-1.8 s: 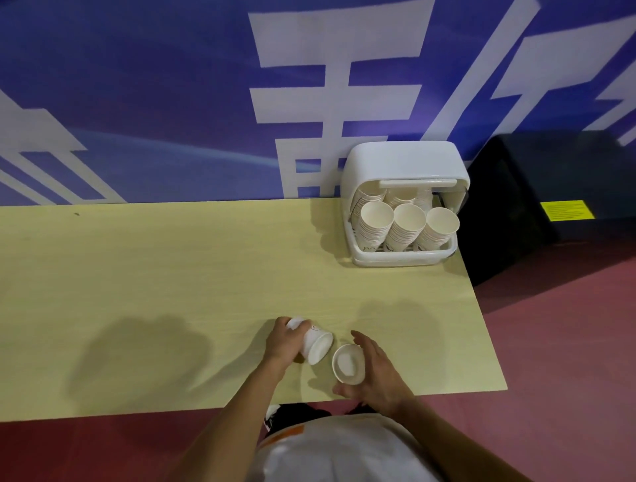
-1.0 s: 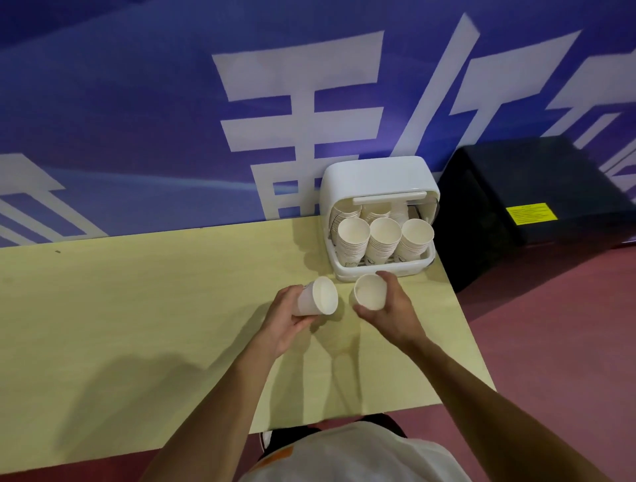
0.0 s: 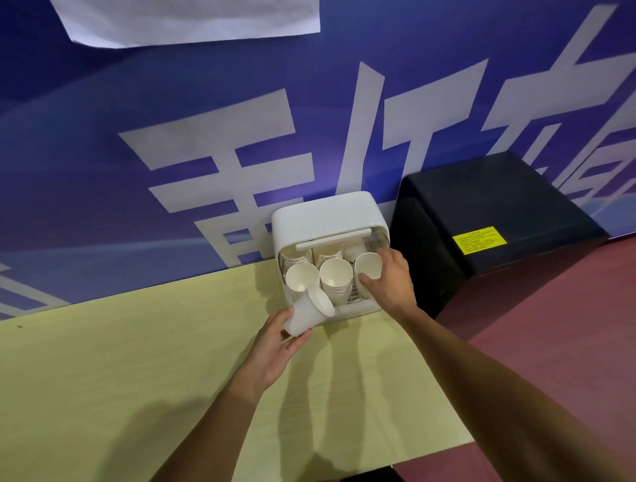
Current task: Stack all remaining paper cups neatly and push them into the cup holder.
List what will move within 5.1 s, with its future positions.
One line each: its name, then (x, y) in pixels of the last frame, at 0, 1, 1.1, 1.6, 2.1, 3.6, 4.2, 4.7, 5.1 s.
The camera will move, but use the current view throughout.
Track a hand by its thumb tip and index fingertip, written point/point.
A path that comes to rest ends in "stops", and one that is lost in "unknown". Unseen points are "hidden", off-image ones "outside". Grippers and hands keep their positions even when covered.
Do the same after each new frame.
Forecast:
white paper cup: (309, 311) (303, 280) (303, 280) (303, 278) stops
clear cup holder lid with white handle: (334, 240) (334, 240) (334, 240) (334, 240) (334, 240) (336, 237) (331, 255) (335, 266) (336, 264)
left hand: (294, 310)/(297, 311) (306, 310)/(309, 312) (302, 310)/(304, 311) (299, 282)/(286, 281) (307, 282)/(297, 275) (315, 294)/(292, 275) (301, 308)/(281, 289) (309, 315)/(298, 296) (306, 300)/(288, 285)
right hand: (360, 274)/(378, 251) (362, 274)/(377, 243) (363, 278)/(378, 248) (360, 282)/(379, 253) (361, 282)/(380, 255) (354, 254)/(366, 229) (359, 274)/(359, 250) (362, 289)/(363, 264) (363, 290)/(367, 264)

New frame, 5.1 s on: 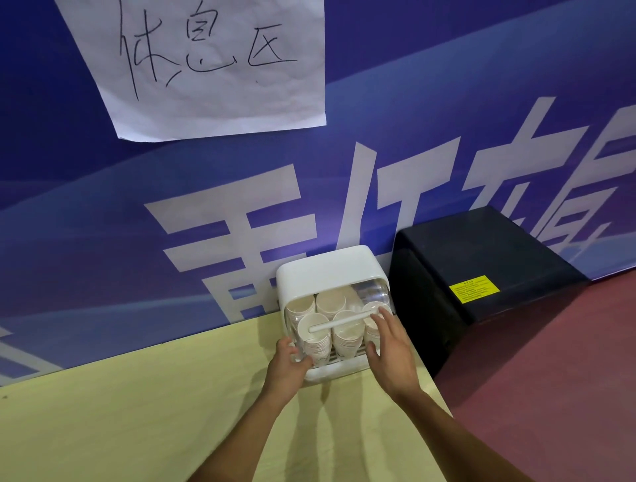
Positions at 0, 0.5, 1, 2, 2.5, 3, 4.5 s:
clear cup holder lid with white handle: (344, 317) (341, 299) (341, 299) (341, 299) (341, 299) (346, 315) (340, 318)
left hand: (314, 355)/(295, 340) (311, 349)/(293, 323) (310, 352)/(293, 324) (309, 357)/(292, 324) (313, 368)/(296, 334) (316, 378)/(299, 343) (313, 346)/(295, 338)
right hand: (370, 343)/(372, 315) (348, 342)/(360, 327) (345, 329)/(349, 324) (312, 339)/(313, 353) (320, 345)/(319, 353) (368, 330)/(363, 345) (362, 322)/(357, 333)

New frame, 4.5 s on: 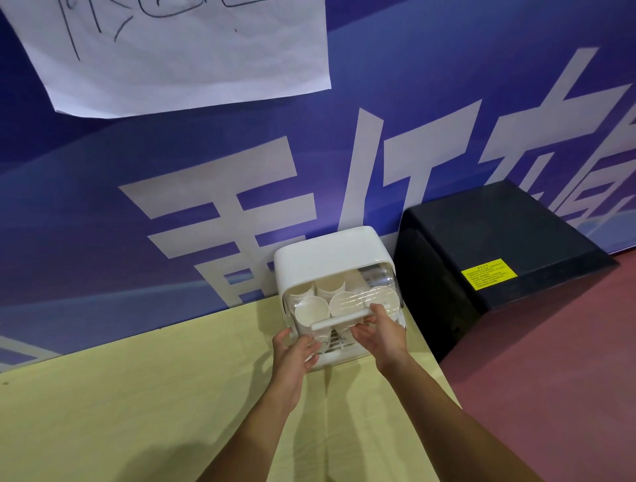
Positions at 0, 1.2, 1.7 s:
left hand: (313, 336)/(295, 326) (316, 353)/(298, 339) (317, 360)/(297, 338)
right hand: (366, 310)/(360, 321) (376, 337)/(375, 351) (375, 337)/(388, 342)

